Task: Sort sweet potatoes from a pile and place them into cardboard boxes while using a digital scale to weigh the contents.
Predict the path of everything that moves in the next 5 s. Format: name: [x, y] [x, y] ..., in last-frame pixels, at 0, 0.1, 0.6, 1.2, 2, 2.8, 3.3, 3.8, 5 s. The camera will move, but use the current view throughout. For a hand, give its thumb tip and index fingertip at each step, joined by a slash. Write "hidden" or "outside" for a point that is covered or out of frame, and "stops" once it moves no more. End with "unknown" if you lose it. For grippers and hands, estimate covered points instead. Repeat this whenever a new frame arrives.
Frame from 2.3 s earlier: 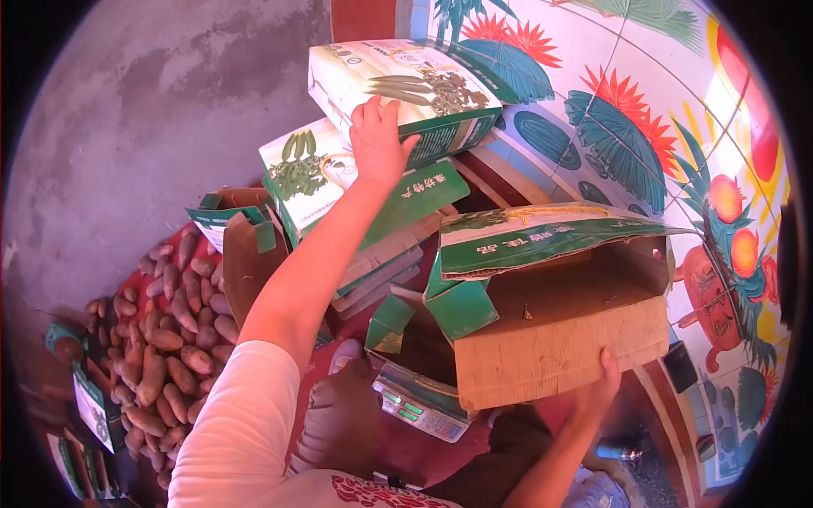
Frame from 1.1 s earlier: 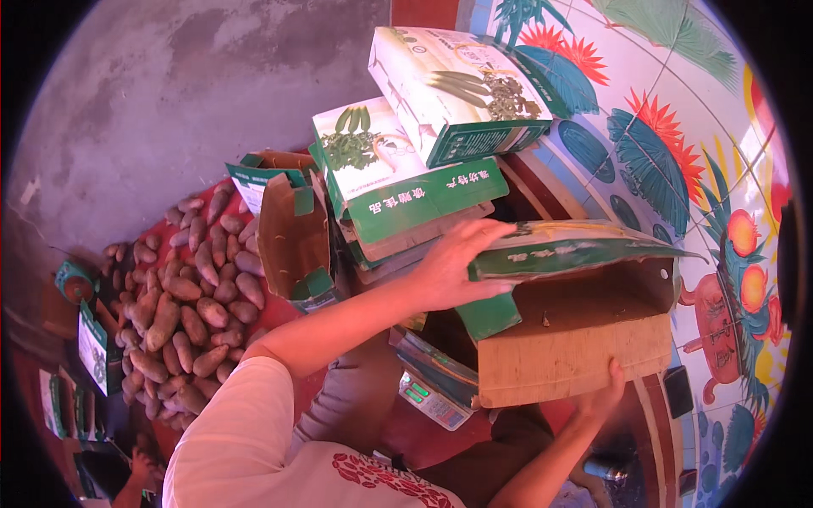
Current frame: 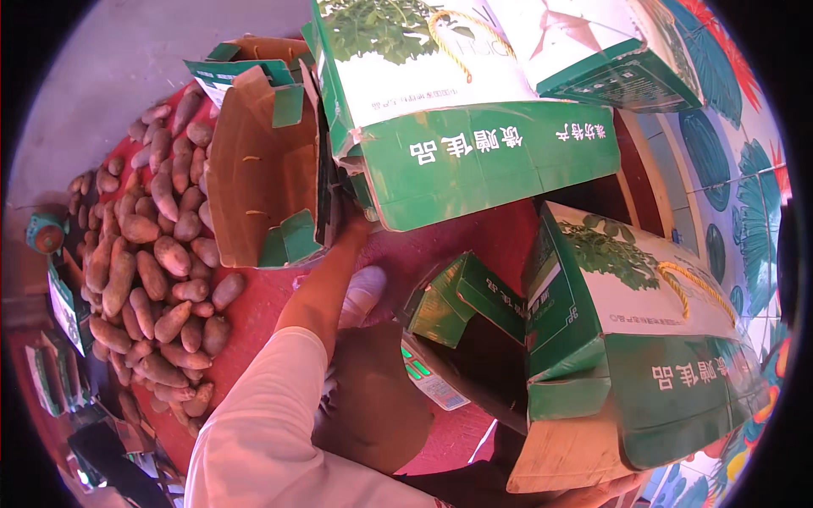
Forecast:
green and white cardboard box: [629, 337] [629, 338] [626, 337] [627, 344] [621, 328] [630, 337] [634, 333] [648, 359] [629, 326]
green and white cardboard box: [269, 171] [269, 171] [269, 171] [269, 171] [317, 158] [332, 153] [333, 156] [323, 190] [317, 196]
left hand: [370, 216]/[373, 207] [373, 218]/[374, 208] [394, 201]/[388, 188] [410, 206]/[391, 186] [286, 204]/[289, 191] [310, 194]/[292, 178] [309, 174]/[263, 158] [275, 252]/[282, 249] [247, 249]/[244, 247]
right hand: [652, 449]/[649, 425] [647, 459]/[644, 435] [640, 457]/[637, 436] [643, 454]/[638, 430] [638, 431]/[642, 401] [643, 429]/[648, 397] [640, 432]/[646, 403] [647, 454]/[654, 426] [648, 438]/[647, 408]

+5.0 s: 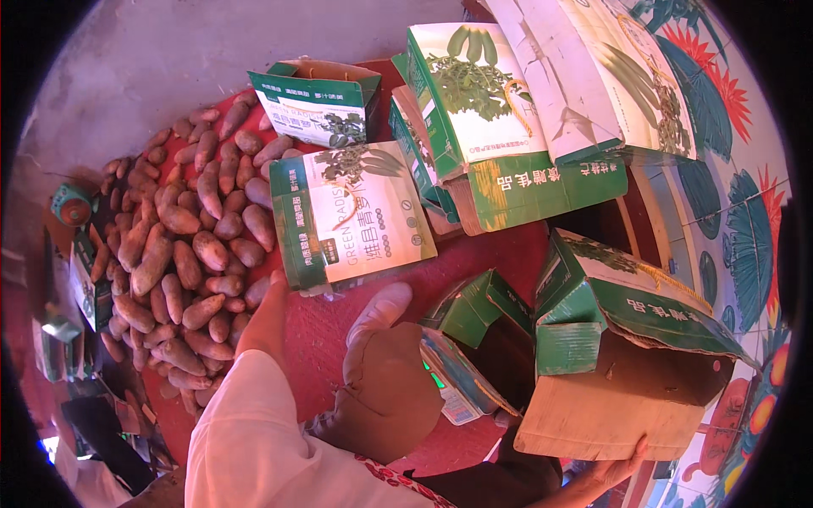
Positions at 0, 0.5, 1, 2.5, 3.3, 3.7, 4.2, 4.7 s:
green and white cardboard box: [629, 343] [625, 342] [626, 349] [618, 330] [618, 334] [620, 340] [612, 338] [610, 341]
green and white cardboard box: [353, 216] [357, 216] [357, 216] [357, 216] [357, 216] [381, 258] [379, 251] [371, 236]
green and white cardboard box: [318, 104] [318, 104] [313, 105] [354, 196] [347, 194] [344, 183] [344, 169] [344, 156]
left hand: [283, 256]/[279, 253] [323, 128]/[322, 96] [317, 118]/[315, 120] [259, 154]/[253, 146] [365, 312]/[373, 303] [370, 287]/[375, 264] [360, 273]/[367, 251] [362, 267]/[362, 235]
right hand: [647, 441]/[646, 417] [649, 437]/[647, 424] [647, 435]/[644, 425] [636, 420]/[635, 397] [639, 426]/[636, 399] [635, 431]/[635, 408] [635, 429]/[635, 407] [629, 424]/[633, 404]

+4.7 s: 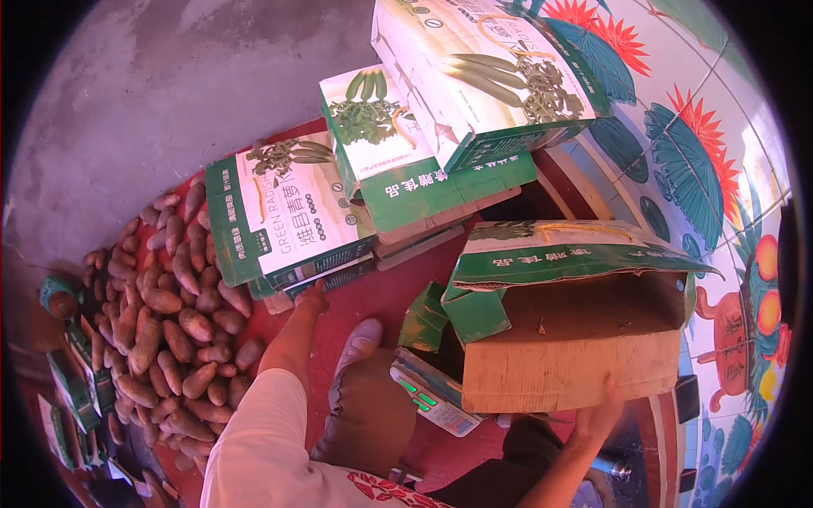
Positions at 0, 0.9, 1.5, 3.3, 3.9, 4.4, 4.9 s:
green and white cardboard box: [574, 311] [608, 330] [438, 230] [260, 184] [268, 193] stops
green and white cardboard box: [292, 213] [314, 258] stops
open cardboard box with green flaps: [432, 340] [432, 340] [432, 340] [432, 340] [488, 326] [486, 337] [499, 329]
left hand: [329, 309]/[323, 281] [471, 367]/[452, 247] [226, 309]/[223, 277] [192, 247]/[180, 248] [208, 251]/[207, 244] [260, 346]/[261, 343] [272, 406]/[273, 404]
right hand: [612, 380]/[613, 361] [661, 433]/[665, 396] unknown

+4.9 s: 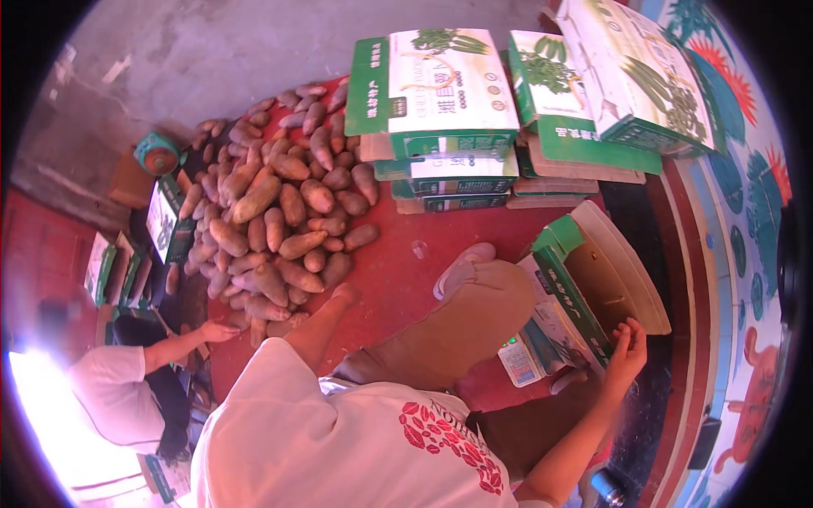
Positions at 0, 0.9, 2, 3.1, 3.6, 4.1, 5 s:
large sweet potato: hidden [289, 356] [273, 356] [371, 257] [477, 289] hidden hidden
left hand: [354, 298]/[354, 298] [328, 355]/[325, 352] [277, 362]/[267, 349] [366, 268]/[349, 246] [435, 280]/[453, 257] [309, 331]/[306, 326] [302, 359]/[299, 351]
right hand: [629, 326]/[629, 319] [621, 324]/[621, 318] [660, 345]/[664, 337] [589, 305]/[596, 290] [497, 332]/[520, 283] [624, 321]/[646, 311] [631, 328]/[635, 327]

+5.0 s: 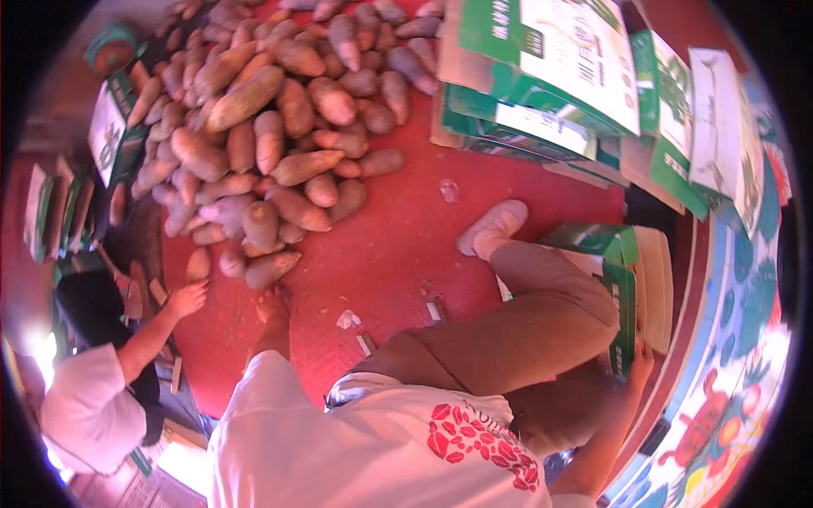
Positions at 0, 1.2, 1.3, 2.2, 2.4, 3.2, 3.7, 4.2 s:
open cardboard box with green flaps: [622, 292] [622, 292] [622, 292] [641, 302] [630, 297] [625, 309] stops
large sweet potato: hidden [607, 316] [606, 317] [573, 270] [573, 270] [573, 270] hidden hidden
oval sweet potato: hidden hidden hidden hidden hidden [637, 254] [693, 382] hidden
left hand: [282, 299]/[278, 288] [403, 233]/[406, 210] [404, 234]/[405, 211] [391, 237]/[396, 220] [382, 224]/[385, 211] [567, 191]/[561, 151] [640, 298]/[658, 279] [635, 304]/[641, 293]
right hand: [639, 339]/[639, 337] [626, 331]/[630, 329] [625, 330]/[629, 327] [630, 349]/[629, 343] [615, 351]/[620, 349] [602, 350]/[599, 346] [600, 343]/[598, 342] [606, 344]/[608, 345]

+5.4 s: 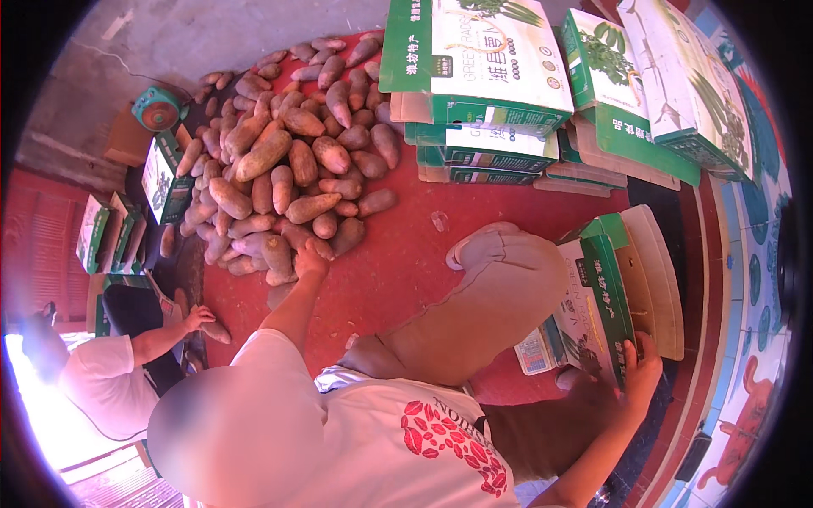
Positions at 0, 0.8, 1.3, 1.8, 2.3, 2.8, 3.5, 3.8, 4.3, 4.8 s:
open cardboard box with green flaps: [612, 295] [612, 297] [615, 293] [629, 306] [635, 311] [628, 302] [621, 301] [616, 294] stops
long sweet potato: [280, 296] [280, 296] [339, 270] [609, 253] [700, 360] [656, 347] hidden hidden hidden hidden
left hand: [326, 259]/[313, 242] [293, 266]/[281, 245] [350, 258]/[332, 239] [478, 180]/[459, 135] [635, 289]/[649, 240] [621, 313]/[631, 295] [419, 223]/[418, 219] [339, 257]/[334, 250] [336, 256]/[320, 233] [326, 224]/[316, 202]
right hand: [633, 343]/[641, 334] [668, 356]/[667, 353] [655, 343]/[654, 339] [625, 345]/[633, 343] [616, 354]/[622, 348] [619, 350]/[625, 349] [624, 351]/[628, 350] [624, 348]/[628, 348] [631, 345]/[635, 346] [634, 347]/[637, 349]

